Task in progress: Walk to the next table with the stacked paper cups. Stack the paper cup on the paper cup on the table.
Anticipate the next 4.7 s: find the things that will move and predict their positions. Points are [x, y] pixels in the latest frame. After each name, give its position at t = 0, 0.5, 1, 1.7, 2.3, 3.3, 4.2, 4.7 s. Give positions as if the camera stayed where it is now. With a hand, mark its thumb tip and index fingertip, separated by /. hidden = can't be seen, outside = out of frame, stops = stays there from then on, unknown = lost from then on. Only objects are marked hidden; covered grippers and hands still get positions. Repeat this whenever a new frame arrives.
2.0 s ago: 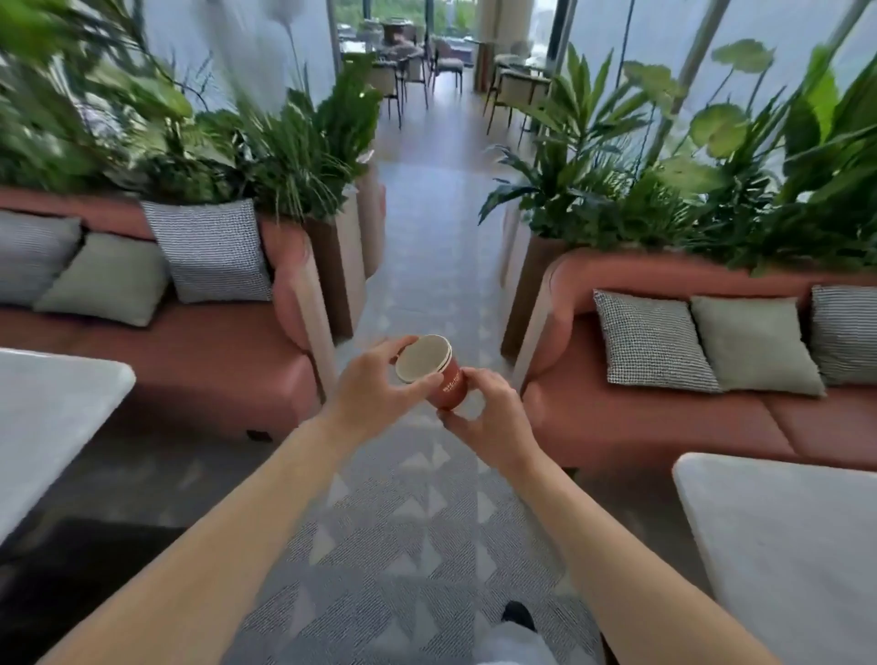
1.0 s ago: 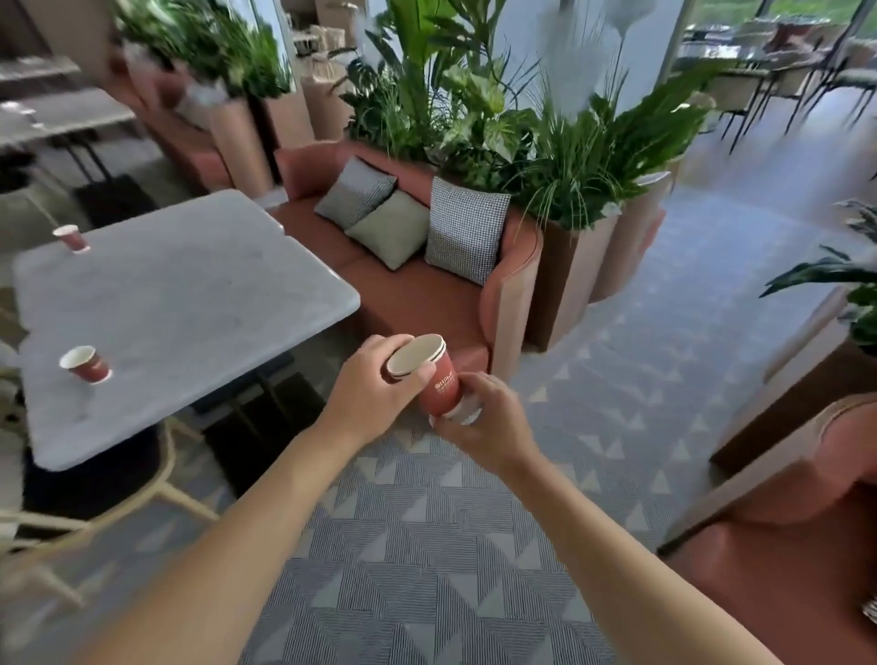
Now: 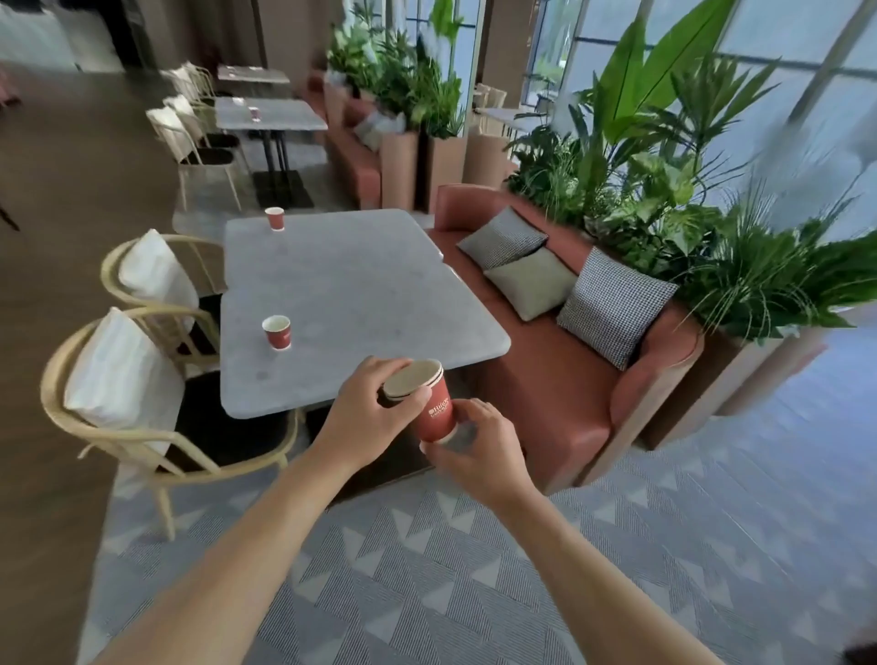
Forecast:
stack of red paper cups: [423, 396] [283, 393] [179, 373] [249, 292] [221, 286] [233, 338] [308, 325] [366, 319]
red paper cup: [278, 332] [278, 332] [278, 332] [278, 332] [278, 332] [275, 332] [352, 321] [402, 322]
left hand: [427, 388]/[418, 362] [268, 381]/[271, 361] [172, 359]/[157, 347] [263, 280]/[238, 268] [234, 285]/[210, 276] [245, 342]/[227, 329] [319, 329]/[300, 319] [375, 324]/[363, 314]
right hand: [421, 446]/[441, 414] [292, 440]/[312, 412] [202, 415]/[206, 383] [265, 324]/[263, 304] [263, 319]/[269, 291] [265, 336]/[270, 313] [349, 321]/[346, 306] [400, 324]/[399, 309]

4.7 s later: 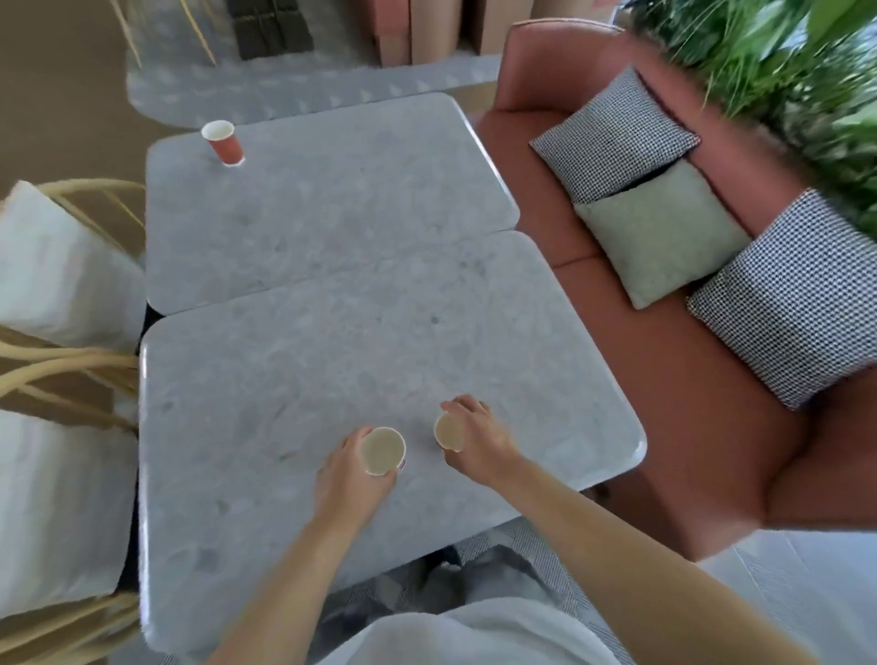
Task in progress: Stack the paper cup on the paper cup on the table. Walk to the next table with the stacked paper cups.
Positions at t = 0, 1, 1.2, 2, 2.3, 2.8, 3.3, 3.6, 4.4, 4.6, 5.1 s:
stack of red paper cups: [382, 451] [450, 419] [456, 425] [427, 440] [421, 448] [427, 454] [406, 448] [349, 423] outside outside hidden
red paper cup: [451, 431] [460, 440] [460, 440] [448, 451] [441, 458] [442, 461] [423, 457] [367, 432] outside outside hidden
left hand: [400, 468]/[375, 435] [458, 428]/[433, 395] [463, 434]/[441, 402] [434, 450]/[414, 421] [430, 462]/[411, 432] [436, 474]/[416, 437] [416, 460]/[398, 434] [360, 439]/[338, 409] outside outside unknown
right hand: [448, 456]/[446, 407] [481, 480]/[488, 426] [479, 480]/[487, 425] [454, 471]/[446, 438] [445, 478]/[439, 443] [443, 481]/[438, 444] [426, 482]/[422, 448] [375, 461]/[373, 423] outside outside unknown

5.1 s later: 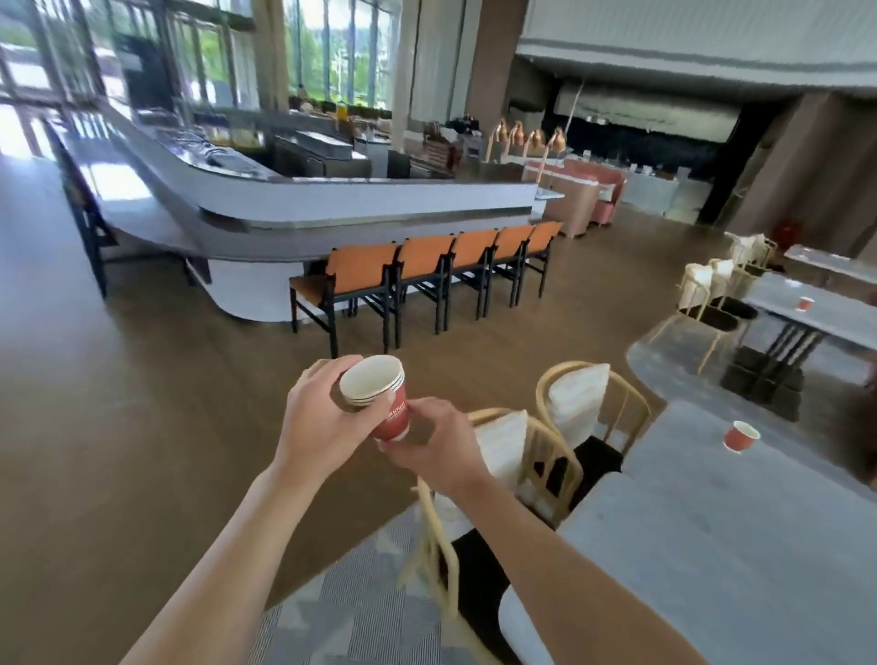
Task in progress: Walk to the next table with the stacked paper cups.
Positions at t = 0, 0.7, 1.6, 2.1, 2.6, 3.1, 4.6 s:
stack of red paper cups: [378, 394] [7, 433] [196, 288] [221, 260] [259, 242] [323, 245] [499, 238]
red paper cup: [388, 413] [38, 451] [207, 301] [227, 271] [262, 252] [325, 254] [499, 244]
left hand: [388, 394]/[376, 359] [18, 425]/outside [208, 282]/[184, 264] [225, 250]/[216, 242] [256, 235]/[258, 228] [322, 241]/[322, 232] [496, 234]/[504, 227]
right hand: [382, 447]/[390, 415] [48, 490]/[55, 453] [208, 323]/[212, 308] [224, 290]/[233, 279] [255, 263]/[268, 257] [317, 263]/[329, 259] [491, 252]/[501, 251]

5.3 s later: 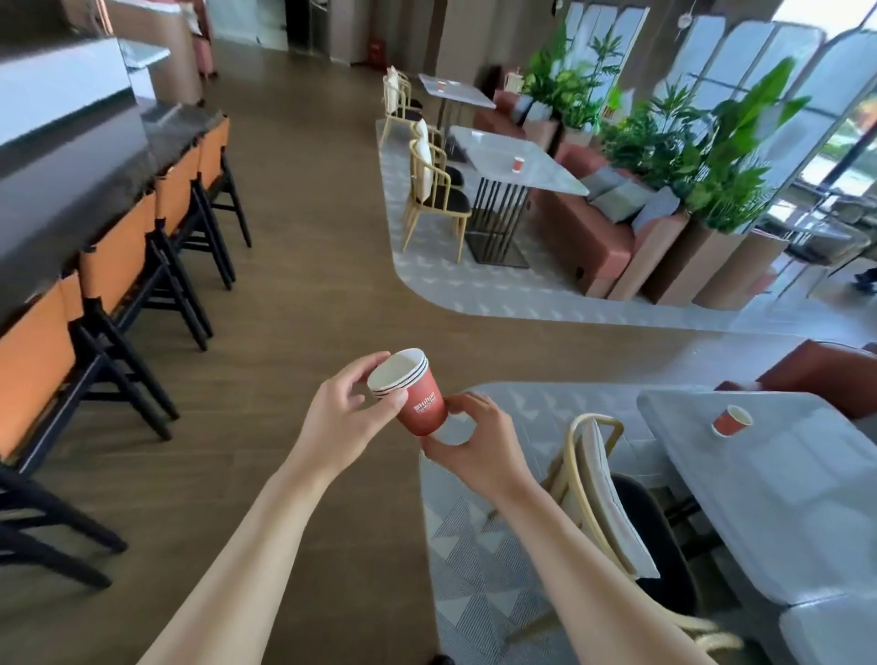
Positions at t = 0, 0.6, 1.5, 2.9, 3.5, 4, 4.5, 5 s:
stack of red paper cups: [408, 388] [449, 303] [626, 276] [599, 231] [669, 233] [734, 263] [791, 274] [796, 273]
red paper cup: [419, 404] [457, 316] [627, 287] [601, 237] [669, 240] [732, 270] [786, 278] [790, 276]
left hand: [402, 392]/[394, 354] [452, 299]/[443, 278] [635, 270]/[626, 256] [597, 223]/[601, 220] [671, 228]/[673, 222] [740, 255]/[741, 256] [791, 262]/[801, 270] [796, 263]/[808, 270]
right hand: [425, 441]/[435, 415] [457, 346]/[464, 327] [617, 305]/[624, 298] [594, 249]/[608, 246] [661, 251]/[672, 249] [717, 277]/[731, 279] [770, 284]/[788, 291] [773, 280]/[793, 285]

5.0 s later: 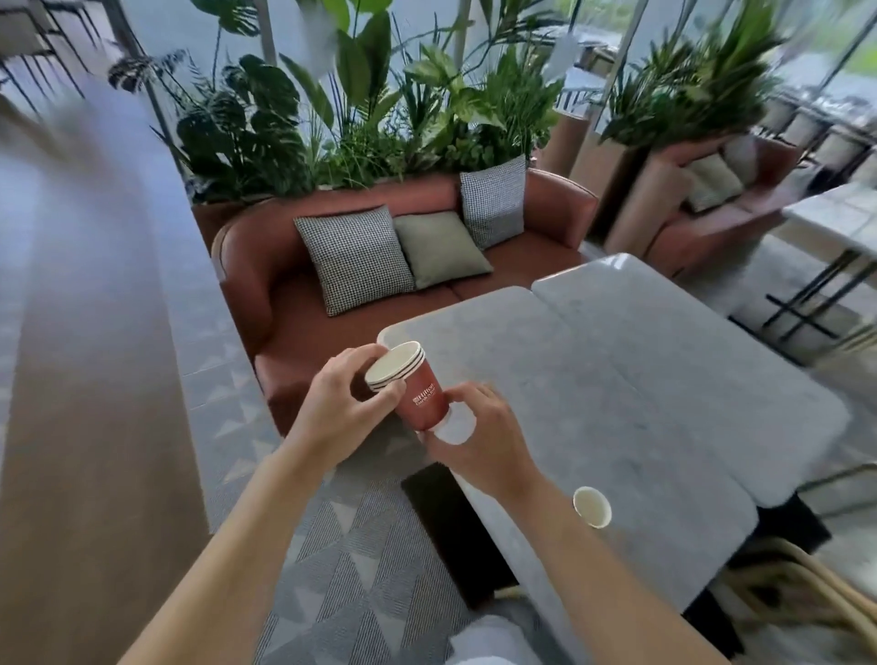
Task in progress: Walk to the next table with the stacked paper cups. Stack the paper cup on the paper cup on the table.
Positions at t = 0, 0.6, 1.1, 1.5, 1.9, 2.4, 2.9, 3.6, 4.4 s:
stack of red paper cups: [407, 383] [463, 319] [552, 301] [606, 308] [635, 321] [565, 407] [548, 444] [564, 464] [639, 510]
red paper cup: [419, 399] [471, 333] [557, 315] [610, 321] [637, 333] [563, 414] hidden hidden [642, 529]
red paper cup: [591, 509] [591, 509] [591, 509] [591, 509] [591, 509] [591, 509] [587, 512] [602, 534] [610, 550]
left hand: [398, 381]/[393, 354] [460, 312]/[458, 295] [559, 299]/[561, 278] [614, 307]/[609, 289] [633, 328]/[639, 313] [566, 423]/[572, 399] [538, 458]/[553, 436] [558, 484]/[564, 456] [621, 522]/[653, 496]
right hand: [414, 432]/[435, 397] [466, 362]/[484, 336] [548, 343]/[561, 328] [599, 344]/[615, 332] [626, 391]/[659, 387] [569, 479]/[611, 487] [578, 504]/[603, 490] [594, 537]/[592, 507] [595, 580]/[638, 586]

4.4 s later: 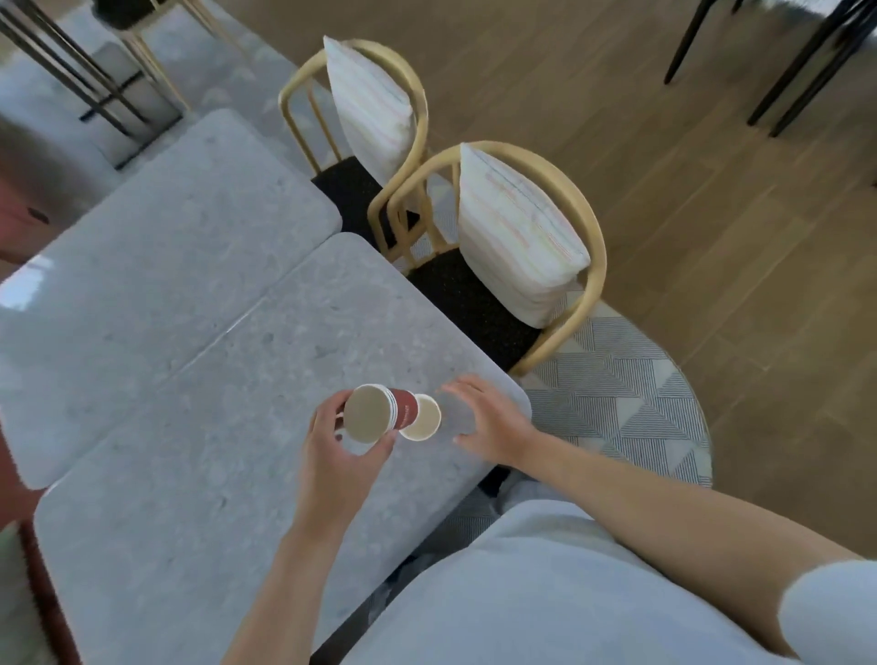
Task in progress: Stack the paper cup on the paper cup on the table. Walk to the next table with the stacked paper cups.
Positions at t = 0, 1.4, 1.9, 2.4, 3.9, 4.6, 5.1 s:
stack of red paper cups: [378, 413] [374, 459] [376, 446] [387, 442] [356, 436] [224, 602] outside
red paper cup: [399, 410] [392, 452] [393, 443] hidden hidden hidden hidden
red paper cup: [421, 417] [412, 444] [414, 441] [409, 437] [383, 423] [261, 571] outside
left hand: [396, 435]/[358, 396] [379, 488]/[368, 434] [393, 455]/[362, 439] [398, 448]/[371, 438] [375, 444]/[337, 422] [263, 612]/[169, 621] outside
right hand: [455, 438]/[448, 388] [427, 443]/[410, 432] [434, 452]/[417, 422] [417, 457]/[404, 418] [394, 445]/[375, 416] [298, 573]/[256, 546] outside

